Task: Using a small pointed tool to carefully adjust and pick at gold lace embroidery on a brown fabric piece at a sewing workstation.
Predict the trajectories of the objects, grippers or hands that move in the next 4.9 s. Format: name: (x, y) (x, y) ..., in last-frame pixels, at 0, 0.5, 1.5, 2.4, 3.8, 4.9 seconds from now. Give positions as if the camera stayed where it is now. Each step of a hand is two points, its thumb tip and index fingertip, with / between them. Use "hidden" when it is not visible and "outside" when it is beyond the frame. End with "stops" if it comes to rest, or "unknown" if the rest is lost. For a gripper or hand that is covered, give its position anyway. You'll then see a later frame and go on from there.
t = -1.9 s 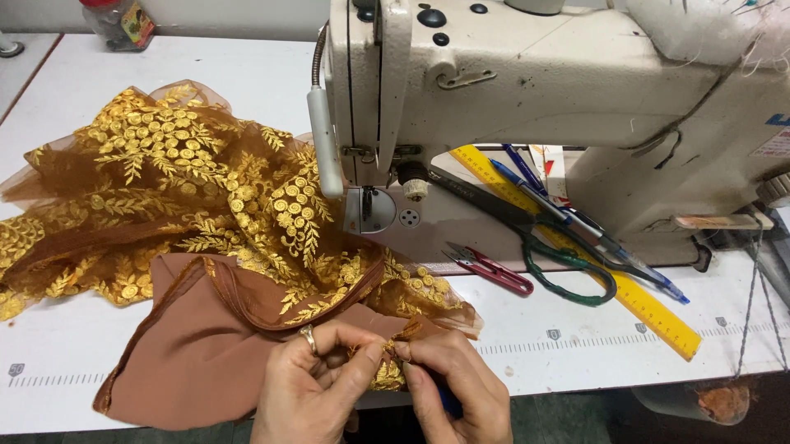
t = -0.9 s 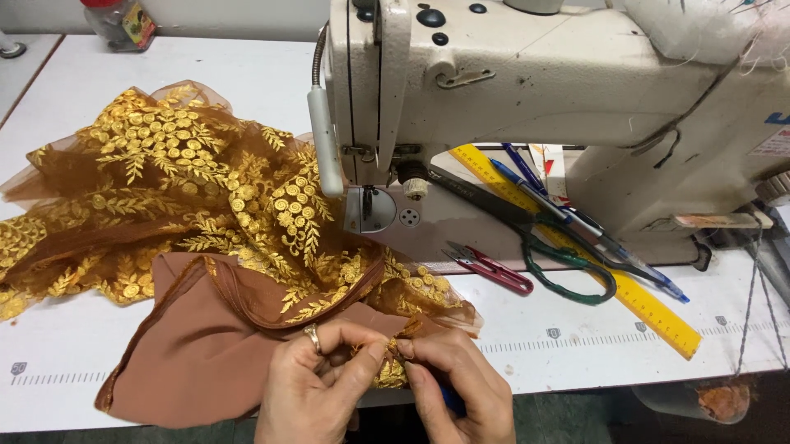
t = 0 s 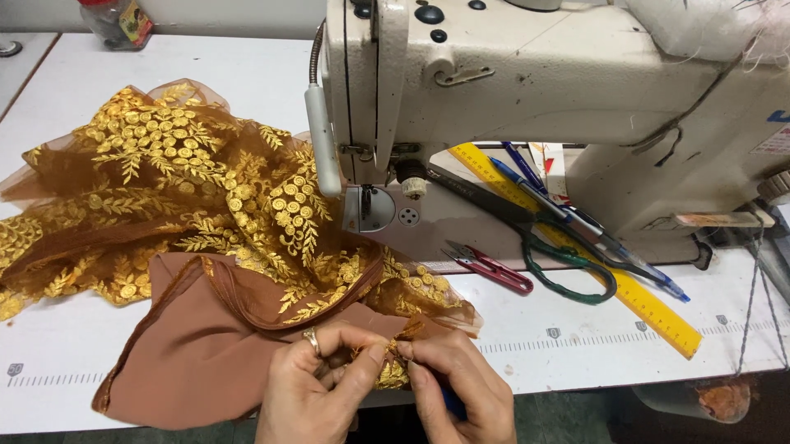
left hand: (382, 348)/(384, 353) (382, 353)/(383, 355) (393, 360)/(388, 361) (398, 359)/(390, 362) (390, 365)/(379, 367) (373, 351)/(405, 345)
right hand: (409, 362)/(400, 350) (409, 365)/(403, 351) (417, 362)/(405, 341) (421, 349)/(407, 335) (422, 355)/(411, 345) (452, 320)/(451, 367)

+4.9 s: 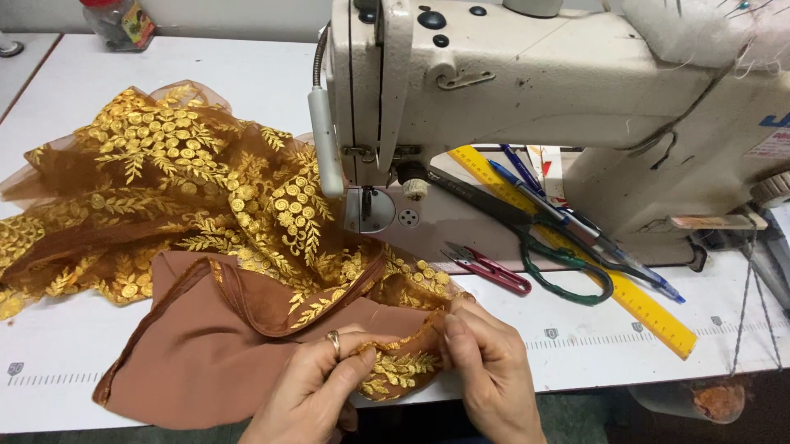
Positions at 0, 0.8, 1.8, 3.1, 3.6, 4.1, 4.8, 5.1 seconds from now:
blue seam ripper: hidden (442, 346) (421, 347) (443, 360) (464, 350) (457, 370) (471, 355) (476, 353)
left hand: (374, 351)/(405, 344) (414, 361)/(411, 352) (398, 365)/(397, 366) (395, 366)/(377, 332) (374, 343)/(363, 328) (378, 348)/(365, 335) (378, 354)/(370, 346) (376, 352)/(365, 353)
right hand: (452, 319)/(452, 367) (446, 310)/(421, 368) (419, 316)/(410, 364) (395, 353)/(394, 341) (417, 337)/(413, 340) (404, 363)/(401, 333) (421, 340)/(426, 350) (435, 337)/(434, 341)

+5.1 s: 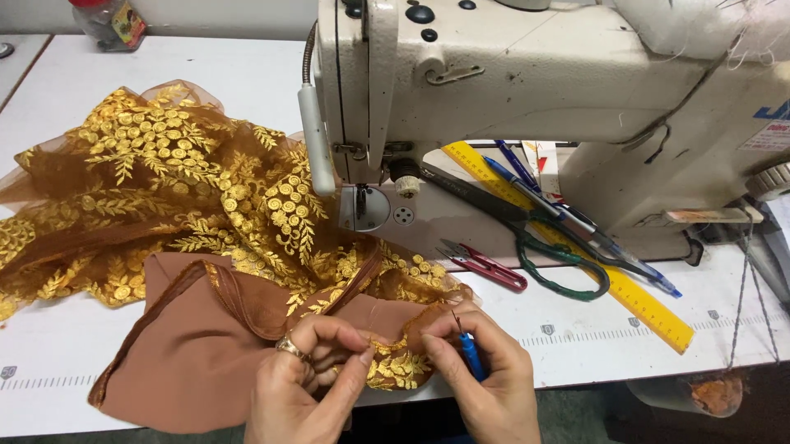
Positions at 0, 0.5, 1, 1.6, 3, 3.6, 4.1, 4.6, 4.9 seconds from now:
blue seam ripper: (470, 352) (443, 363) (460, 347) (438, 356) (455, 349) (451, 400) (445, 401) stops
left hand: (370, 352)/(359, 353) (377, 355)/(369, 351) (370, 355)/(373, 347) (392, 354)/(392, 351) (338, 367)/(339, 380) (372, 354)/(376, 349) (379, 361)/(380, 350) stops
right hand: (428, 337)/(427, 340) (388, 363)/(387, 337) (411, 338)/(413, 339) (411, 345)/(416, 356) (436, 338)/(436, 344) (409, 365)/(394, 345) (400, 369)/(389, 341) stops

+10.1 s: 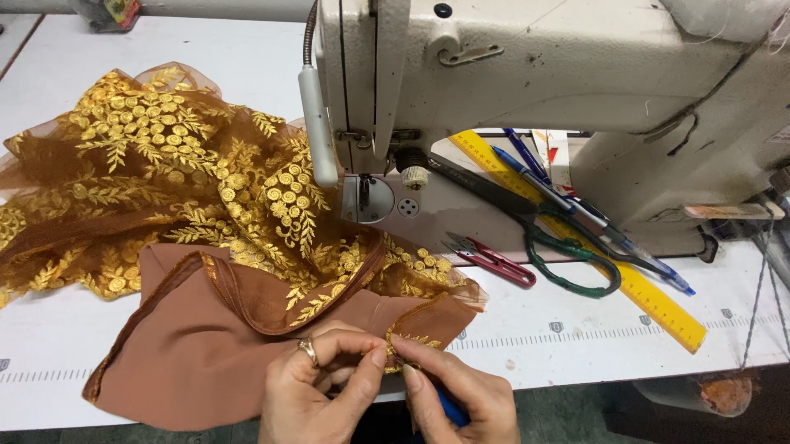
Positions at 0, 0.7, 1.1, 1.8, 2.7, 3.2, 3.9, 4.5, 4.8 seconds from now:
blue seam ripper: (451, 406) (446, 407) (447, 405) hidden (454, 373) (432, 365) (434, 356) (431, 345) (475, 324)
left hand: (381, 352)/(386, 355) (381, 353)/(386, 361) (384, 353)/(387, 360) (393, 363)/(391, 365) (395, 360)/(395, 356) (397, 361)/(393, 361) (397, 363)/(395, 364) (379, 358)/(385, 375) (354, 355)/(359, 360)
right hand: (407, 372)/(397, 342) (405, 369)/(398, 347) (406, 371)/(398, 348) (414, 364)/(396, 350) (404, 362)/(417, 359) (410, 355)/(416, 363) (413, 351)/(418, 353) (416, 344)/(421, 340) (459, 320)/(462, 318)

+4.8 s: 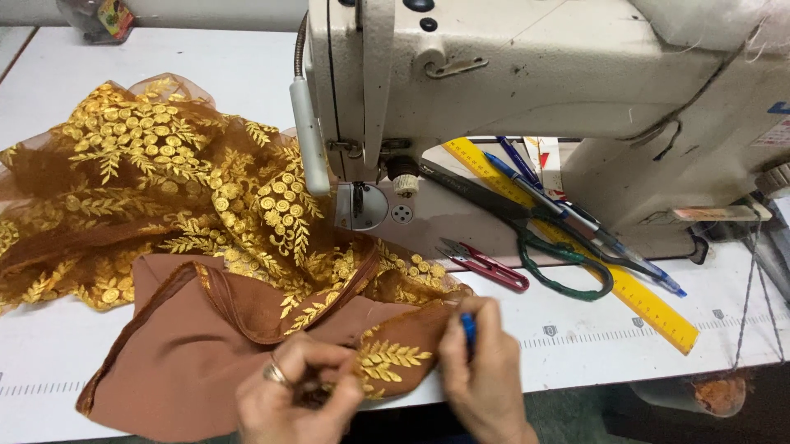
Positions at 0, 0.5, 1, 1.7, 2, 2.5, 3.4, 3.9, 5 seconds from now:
blue seam ripper: (469, 329) (466, 345) (439, 355) (452, 352) (463, 349) (469, 349) (495, 330) (425, 369) (486, 341)
left hand: (348, 362)/(353, 366) (359, 359)/(362, 354) (359, 354)/(370, 357) (348, 349)/(377, 346) (344, 350)/(379, 347) (341, 346)/(376, 347) (344, 350)/(351, 341) (354, 375)/(365, 356) (403, 359)/(394, 306)
right hand: (453, 325)/(456, 323) (428, 330)/(417, 319) (397, 339)/(385, 332) (418, 331)/(400, 339) (430, 327)/(420, 347) (438, 327)/(436, 357) (459, 316)/(447, 314) (377, 369)/(379, 350) (445, 328)/(446, 327)

